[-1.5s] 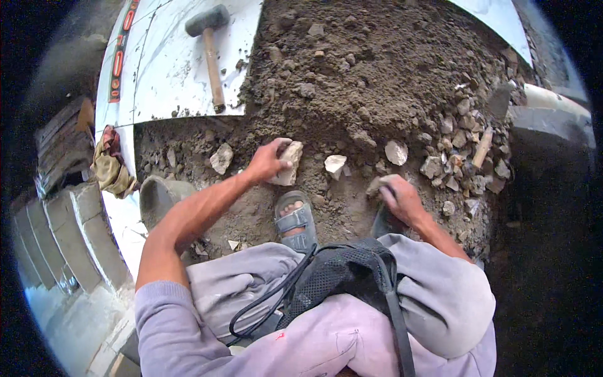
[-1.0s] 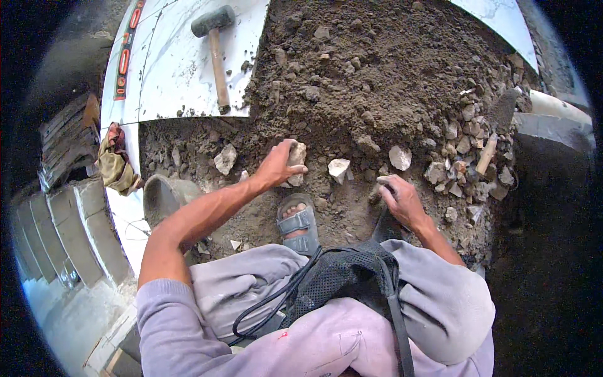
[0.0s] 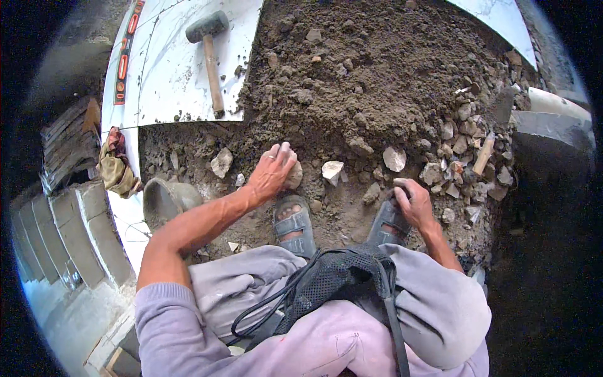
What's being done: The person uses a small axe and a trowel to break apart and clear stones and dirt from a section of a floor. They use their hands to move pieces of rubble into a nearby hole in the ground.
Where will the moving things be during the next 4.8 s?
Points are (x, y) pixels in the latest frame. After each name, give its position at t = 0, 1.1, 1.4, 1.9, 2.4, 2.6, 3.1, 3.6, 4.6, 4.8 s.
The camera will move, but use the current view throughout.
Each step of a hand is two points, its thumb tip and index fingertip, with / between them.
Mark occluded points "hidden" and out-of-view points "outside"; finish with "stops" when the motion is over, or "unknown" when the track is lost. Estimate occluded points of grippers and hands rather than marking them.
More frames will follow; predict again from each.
pointed trowel with wooden handle: (494, 130) (494, 130) (498, 121) (498, 49) (483, 112) (481, 79) (476, 132) (369, 117) (365, 141) (360, 126)
left hand: (285, 172)/(292, 154) (277, 168)/(286, 157) (272, 173)/(281, 155) (271, 169)/(278, 161) (271, 170)/(277, 161) (273, 169)/(278, 161) (275, 171)/(280, 159) (273, 167)/(283, 156) (284, 181)/(283, 160) (290, 174)/(292, 155)
right hand: (398, 189)/(397, 181) (456, 242)/(459, 239) (472, 145)/(485, 142) (502, 75)/(504, 77) (494, 137)/(494, 129) (488, 112)/(487, 105) (485, 166)/(484, 158) (381, 154)/(384, 148) (381, 165)/(383, 169) (372, 157)/(374, 161)

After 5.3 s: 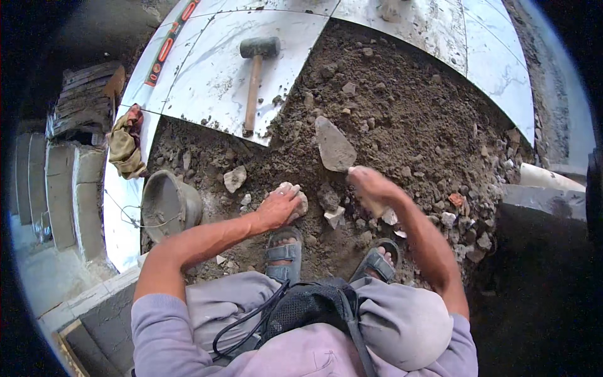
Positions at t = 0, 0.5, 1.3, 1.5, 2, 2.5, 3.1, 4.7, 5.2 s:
pointed trowel with wooden handle: (341, 154) (308, 92) (351, 36) (337, 29) (280, 119) (280, 146) (294, 104) (329, 78) (351, 93)
angular gray stone: (235, 178) (235, 178) (238, 177) (239, 177) (241, 174) (238, 160) (241, 165) stops
left hand: (294, 214)/(300, 197) (279, 214)/(277, 196) (248, 208)/(242, 175) (247, 213)/(244, 176) (254, 191)/(248, 176) (253, 163)/(245, 156) (254, 168)/(248, 161) stops
right hand: (353, 168)/(357, 178) (333, 115)/(337, 109) (362, 57)/(367, 58) (345, 49)/(350, 49) (312, 147)/(311, 132) (328, 142)/(314, 130) (336, 88)/(324, 86) (351, 95)/(356, 85) (363, 140)/(365, 121)

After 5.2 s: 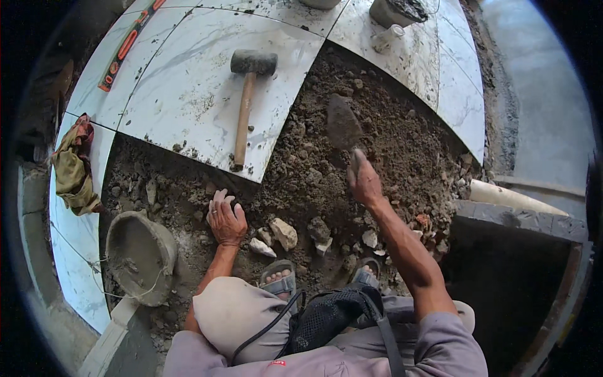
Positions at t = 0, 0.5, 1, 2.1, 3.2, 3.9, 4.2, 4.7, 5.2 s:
pointed trowel with wooden handle: (347, 129) (325, 154) (398, 169) (403, 179) stops
small axe with wooden handle: hidden hidden hidden (447, 219) (321, 147) (309, 172) (314, 170) (315, 181) (310, 153)
angular gray stone: (220, 199) (223, 199) (222, 199) hidden (219, 218) stops
left hand: (237, 205)/(231, 196) (235, 204)/(230, 196) (231, 204)/(226, 195) (288, 198)/(297, 176) (225, 156)/(222, 131) (236, 143)/(218, 147) (227, 165)/(216, 134) (229, 164)/(217, 133) (229, 141)/(217, 147)
right hand: (350, 174)/(354, 156) (352, 186)/(348, 169) (404, 201)/(410, 191) (413, 248)/(420, 238) (335, 160)/(335, 162) (328, 191)/(340, 190) (330, 194)/(340, 192) (337, 204)/(346, 194) (329, 192)/(336, 186)

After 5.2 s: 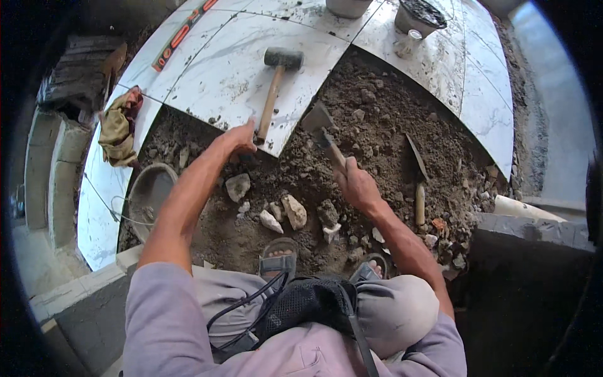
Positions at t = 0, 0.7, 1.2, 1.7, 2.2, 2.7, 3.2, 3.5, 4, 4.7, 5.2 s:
small axe with wooden handle: (326, 138) (343, 178) (375, 170) (386, 209) (395, 222) (430, 53) (386, 64) (382, 104) (377, 93) (387, 91) (413, 110)
left hand: (260, 125)/(249, 132) (250, 118)/(248, 137) (253, 140)/(244, 121) (243, 145)/(243, 115) (249, 122)/(241, 133) (247, 146)/(244, 117) (248, 144)/(242, 121) (245, 150)/(245, 119) (250, 146)/(241, 124) (244, 151)/(242, 118) (242, 150)/(242, 118)
right hand: (340, 175)/(349, 171) (357, 208)/(366, 203) (377, 203)/(380, 208) (391, 236)/(399, 243) (398, 248)/(405, 254) (420, 98)/(427, 95) (391, 101)/(399, 106) (384, 119)/(394, 120) (381, 112)/(391, 119) (387, 109)/(392, 118) (409, 130)/(412, 143)

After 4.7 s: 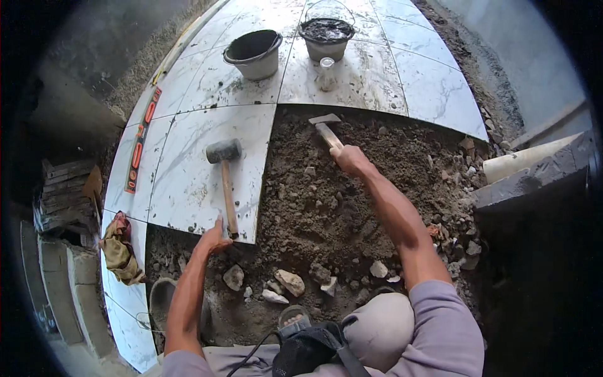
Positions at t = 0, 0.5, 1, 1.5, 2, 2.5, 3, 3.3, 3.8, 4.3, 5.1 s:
pointed trowel with wooden handle: (390, 191) (390, 191) (390, 191) (390, 191) (390, 191) (390, 191) (390, 191) (390, 191) (390, 191) (390, 191) (400, 198)
small axe with wooden handle: (328, 133) (360, 136) (382, 136) (332, 129) (313, 146) (314, 169) (314, 169) (308, 162) (374, 137) (395, 154) (402, 330)
left hand: (230, 242)/(217, 215) (227, 243)/(216, 214) (228, 244)/(216, 215) (228, 242)/(216, 213) (230, 245)/(216, 215) (231, 248)/(216, 218) (230, 248)/(215, 220) (227, 245)/(213, 218) (225, 242)/(212, 215) (217, 216)/(211, 213) (403, 237)/(415, 233)
right hand: (333, 152)/(344, 156) (362, 160)/(373, 169) (386, 153)/(392, 161) (334, 150)/(346, 156) (317, 166)/(330, 170) (305, 118)/(298, 114) (334, 122)/(340, 116) (316, 192)/(326, 182) (392, 167)/(393, 154) (405, 195)/(412, 187) (400, 356)/(403, 356)

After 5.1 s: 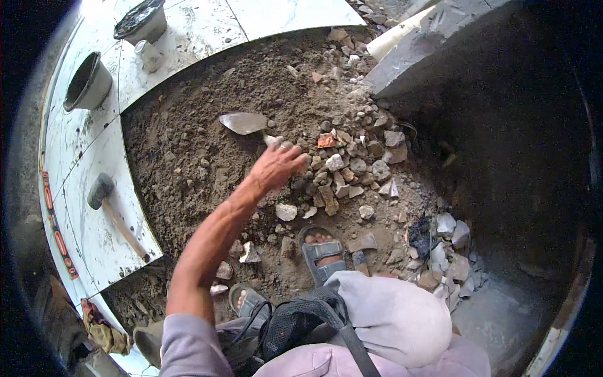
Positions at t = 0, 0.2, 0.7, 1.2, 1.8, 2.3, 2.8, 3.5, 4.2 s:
pointed trowel with wooden handle: (258, 130) (247, 132) (185, 232) (203, 261) (211, 254) (210, 258) (215, 255) stops
small axe with wooden handle: (360, 254) (358, 254) (375, 138) (365, 122) (353, 165) (349, 136) (368, 180) (376, 228) (372, 250)
left hand: (293, 165)/(304, 156) (260, 144)/(265, 128) (136, 174)/(147, 166) (167, 200)/(175, 200) (188, 194)/(194, 197) (188, 197)/(195, 201) (195, 193)/(202, 198) (196, 193)/(204, 197) (201, 191)/(211, 197)
right hand: (372, 283)/(377, 280) (373, 283)/(377, 281) (377, 196)/(387, 182) (362, 166)/(370, 156) (366, 204)/(373, 195) (362, 175)/(370, 164) (376, 214)/(381, 209) (374, 258)/(375, 256) (370, 272)/(375, 271)

